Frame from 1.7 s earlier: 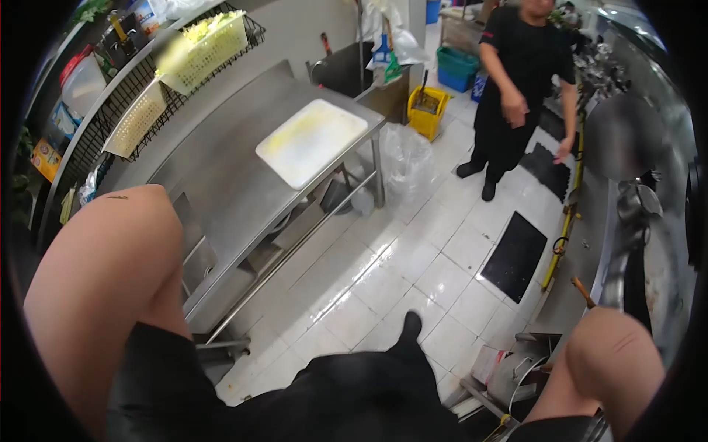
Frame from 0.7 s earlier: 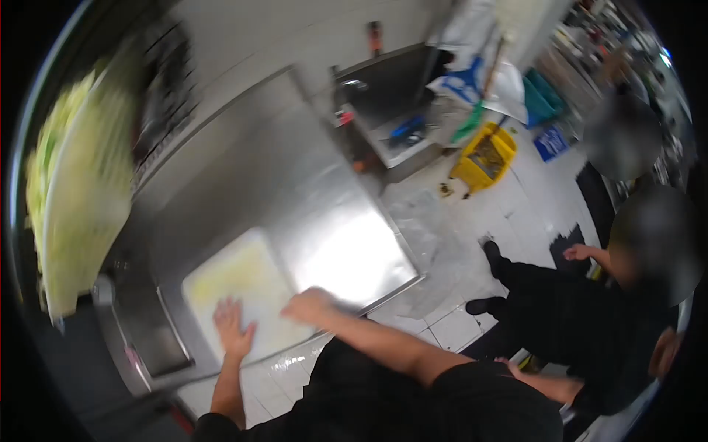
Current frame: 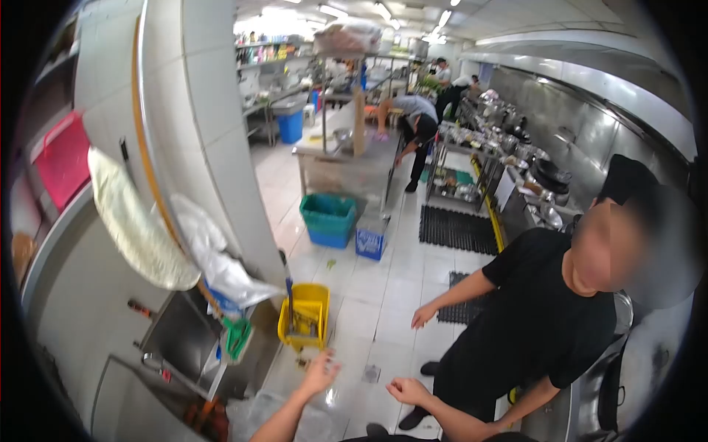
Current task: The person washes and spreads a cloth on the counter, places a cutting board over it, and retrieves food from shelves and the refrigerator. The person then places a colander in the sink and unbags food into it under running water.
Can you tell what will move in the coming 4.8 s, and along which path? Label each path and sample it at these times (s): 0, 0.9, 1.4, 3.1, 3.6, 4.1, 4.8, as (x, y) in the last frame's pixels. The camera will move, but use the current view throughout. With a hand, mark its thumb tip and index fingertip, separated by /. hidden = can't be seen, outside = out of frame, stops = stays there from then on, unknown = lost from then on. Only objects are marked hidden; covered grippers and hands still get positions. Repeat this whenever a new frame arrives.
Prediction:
clear plastic food tub: (350, 24) (350, 24) (350, 24) hidden (351, 127) (311, 277) outside
left hand: (338, 370)/(329, 356) (349, 123)/(347, 123) (370, 31)/(362, 30) unknown
right hand: (386, 386)/(393, 388) (390, 181)/(393, 183) (391, 73)/(389, 75) unknown

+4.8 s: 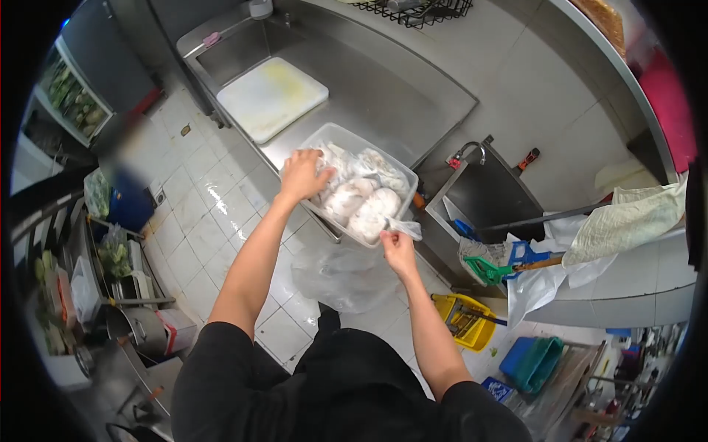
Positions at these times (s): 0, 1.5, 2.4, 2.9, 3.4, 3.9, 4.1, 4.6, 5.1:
clear plastic food tub: (352, 185) (336, 148) stops
small plastic bag of pale meat: (323, 177) (311, 128) (302, 131) stops
left hand: (326, 175)/(314, 154) (326, 137)/(328, 124) (271, 116)/(282, 105) (240, 113)/(258, 98) (244, 114)/(261, 98) (263, 130)/(286, 122) (270, 140)/(292, 137) (175, 156)/(190, 162) (176, 142)/(186, 141)
right hand: (387, 234)/(389, 240) (321, 142)/(342, 150) (303, 122)/(316, 120) (220, 121)/(226, 121) (215, 194)/(220, 198) (179, 244)/(185, 246) (149, 267)/(151, 270) (115, 212)/(115, 209) (121, 238)/(119, 237)

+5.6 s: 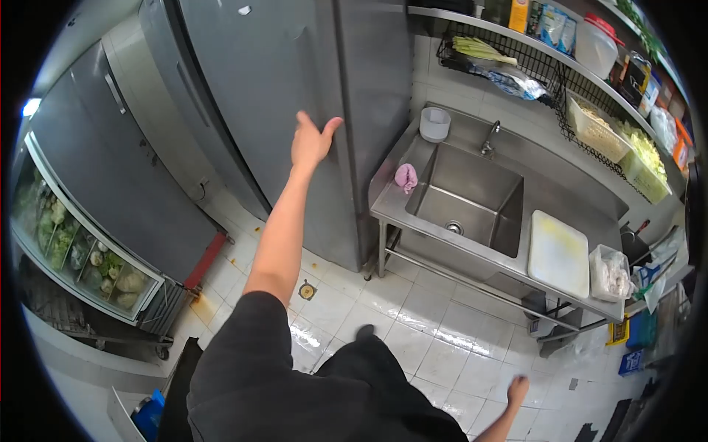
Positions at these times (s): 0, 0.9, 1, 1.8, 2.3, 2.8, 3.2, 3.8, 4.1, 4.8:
grey refrigerator door: (277, 122) (158, 155) (161, 148) (268, 106) (362, 108) hidden hidden hidden hidden hidden
steel colander: hidden hidden hidden hidden hidden hidden hidden (553, 291) (540, 276) hidden
left hand: (333, 121)/(309, 124) (157, 234)/(161, 228) (164, 231)/(163, 225) (268, 149)/(265, 145) (426, 160)/(423, 155) (500, 142)/(500, 144) (470, 172)/(470, 174) (553, 215)/(542, 205) (559, 228)/(548, 226) (556, 223)/(546, 218)
right hand: (514, 379)/(515, 379) (370, 272)/(377, 273) (368, 271)/(374, 272) (464, 318)/(467, 321) (483, 314)/(484, 317) (505, 325)/(504, 331) (488, 348)/(484, 355) (536, 308)/(532, 309) (529, 285)/(527, 286) (530, 281)/(529, 282)

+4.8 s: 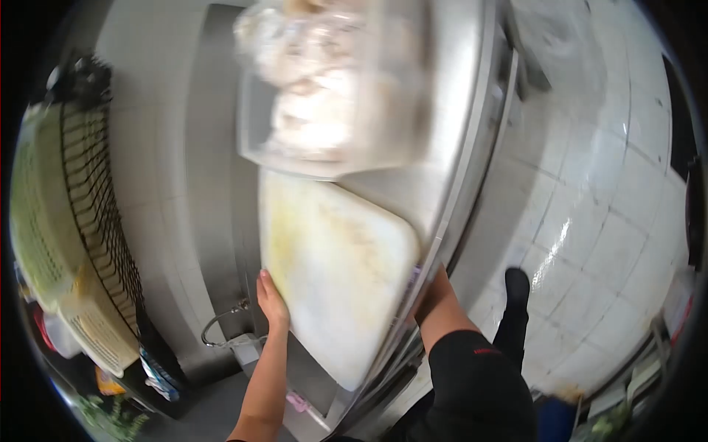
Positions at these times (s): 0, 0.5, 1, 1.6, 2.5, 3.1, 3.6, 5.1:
white cutting board: (335, 276) (327, 266) (318, 282) stops
clear plastic food tub: (332, 88) (332, 88) (332, 88) (332, 88) (304, 50) (240, 86) (229, 219) (233, 273)
steel colander: hidden hidden (501, 413) (304, 333) (331, 306) (317, 318) stops
small plastic bag of pale meat: (315, 119) (315, 119) (315, 119) (315, 119) (315, 119) (315, 119) (315, 119) (333, 317)
left hand: (261, 273)/(269, 270) (262, 278)/(260, 275) (257, 321)/(257, 317) (303, 367)/(308, 358) (318, 345)/(331, 341) (307, 364)/(314, 361) (301, 389)/(307, 384) (277, 365)/(275, 361)
right hand: (407, 200)/(410, 199) (414, 215)/(416, 211) outside (287, 366)/(293, 363) (369, 105)/(406, 121) (240, 160)/(253, 157) (243, 267)/(250, 277) (278, 370)/(268, 357)

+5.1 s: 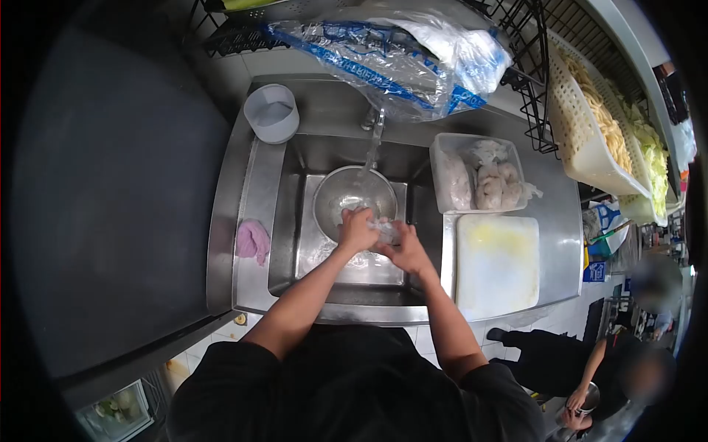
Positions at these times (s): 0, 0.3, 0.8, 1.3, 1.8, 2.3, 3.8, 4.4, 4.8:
small plastic bag of pale meat: (381, 230) (370, 237) (364, 231) (357, 217) (353, 219) (357, 216) (396, 215) (442, 256) (487, 254)
left hand: (376, 228)/(373, 220) (359, 229)/(358, 222) (343, 208)/(359, 215) (357, 201)/(349, 212) (346, 204)/(349, 204) (351, 200)/(352, 191) (399, 215)/(399, 213) (467, 249)/(452, 245) (475, 192)/(465, 169)
right hand: (386, 240)/(396, 221) (387, 238)/(391, 231) (381, 209)/(371, 205) (366, 208)/(361, 214) (370, 211)/(367, 213) (375, 215)/(374, 220) (417, 205)/(406, 208) (484, 193)/(482, 194) (497, 275)/(502, 268)

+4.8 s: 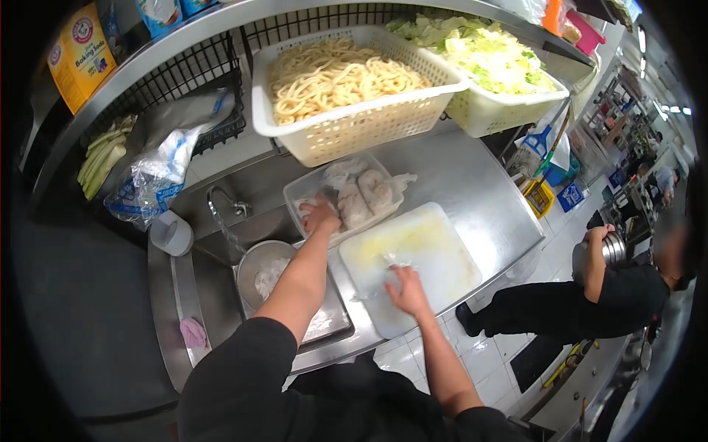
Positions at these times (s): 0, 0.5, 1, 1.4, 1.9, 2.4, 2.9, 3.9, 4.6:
white cutting board: (409, 269) (411, 267) (426, 258) (433, 249) stops
small plastic bag of pale meat: (396, 263) (451, 227) stops
small plastic bag of pale meat: (317, 212) (311, 204) (340, 256) (363, 278) (370, 288) (359, 282) (359, 291) (309, 291) (281, 293)
left hand: (333, 219)/(315, 204) (301, 211)/(287, 188) (326, 258)/(336, 245) (364, 282)/(349, 256) (365, 274)/(360, 269) (355, 278)/(351, 273) (344, 280)/(346, 274) (285, 270)/(298, 281) (259, 276)/(268, 287)
right hand: (389, 282)/(394, 272) (380, 290)/(394, 267) (380, 296)/(401, 264) (371, 260)/(378, 263) (365, 276)/(372, 277) (363, 286)/(370, 278) (373, 283)/(369, 274) (306, 274)/(313, 282) (282, 274)/(275, 284)

